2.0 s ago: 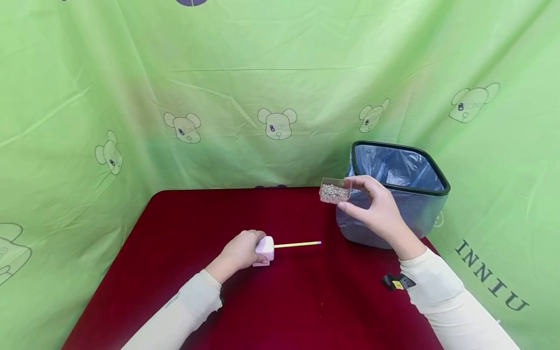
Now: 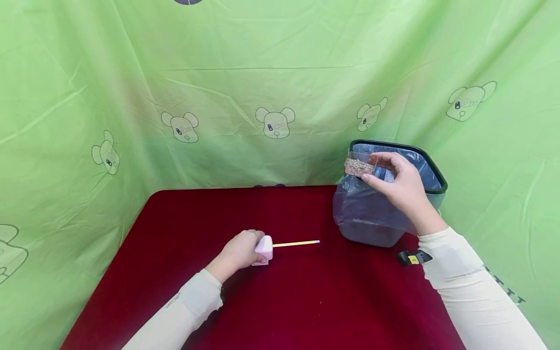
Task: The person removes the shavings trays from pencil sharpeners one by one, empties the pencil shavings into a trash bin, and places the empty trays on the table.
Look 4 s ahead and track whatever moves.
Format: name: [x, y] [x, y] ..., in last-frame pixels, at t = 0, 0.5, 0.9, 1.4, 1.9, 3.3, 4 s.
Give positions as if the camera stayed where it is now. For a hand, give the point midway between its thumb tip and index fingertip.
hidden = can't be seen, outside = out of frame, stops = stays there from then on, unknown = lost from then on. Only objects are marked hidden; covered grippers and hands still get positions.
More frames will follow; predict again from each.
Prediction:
clear plastic shavings tray: [360, 164] [360, 156] [361, 153] [368, 153] [373, 155] [381, 158] [385, 160]
right hand: [375, 166] [374, 157] [376, 153] [382, 152] [388, 155] [392, 157] [394, 158]

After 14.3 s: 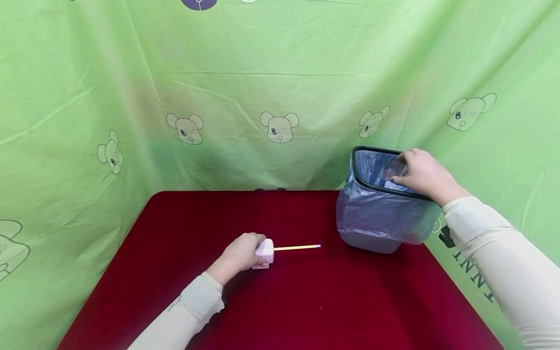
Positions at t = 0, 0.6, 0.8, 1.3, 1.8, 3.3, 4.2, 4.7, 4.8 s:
clear plastic shavings tray: [395, 170] [391, 169] [390, 168] [389, 167] [389, 166] [377, 159] [364, 158] [356, 160] [355, 160]
right hand: [403, 169] [403, 166] [403, 166] [403, 166] [403, 166] [391, 159] [377, 158] [370, 160] [369, 160]

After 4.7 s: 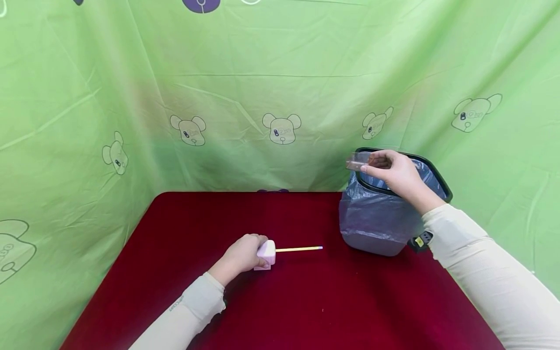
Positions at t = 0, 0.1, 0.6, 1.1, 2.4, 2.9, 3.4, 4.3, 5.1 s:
clear plastic shavings tray: [359, 161] [357, 161] [350, 161] [345, 164] [335, 173] [330, 181] [326, 187] [322, 197] [319, 206]
right hand: [372, 162] [371, 162] [365, 162] [360, 164] [349, 174] [343, 182] [340, 189] [336, 200] [332, 209]

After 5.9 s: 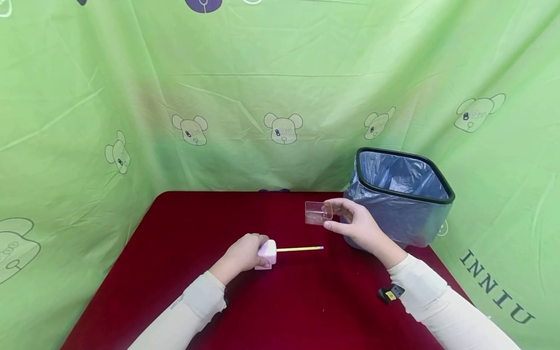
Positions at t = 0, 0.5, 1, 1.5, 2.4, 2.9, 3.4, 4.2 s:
clear plastic shavings tray: [318, 213] [317, 218] [315, 224] [312, 230] [311, 240] [309, 244] [305, 251] [302, 260]
right hand: [331, 216] [330, 221] [327, 227] [325, 233] [323, 242] [321, 247] [317, 253] [314, 263]

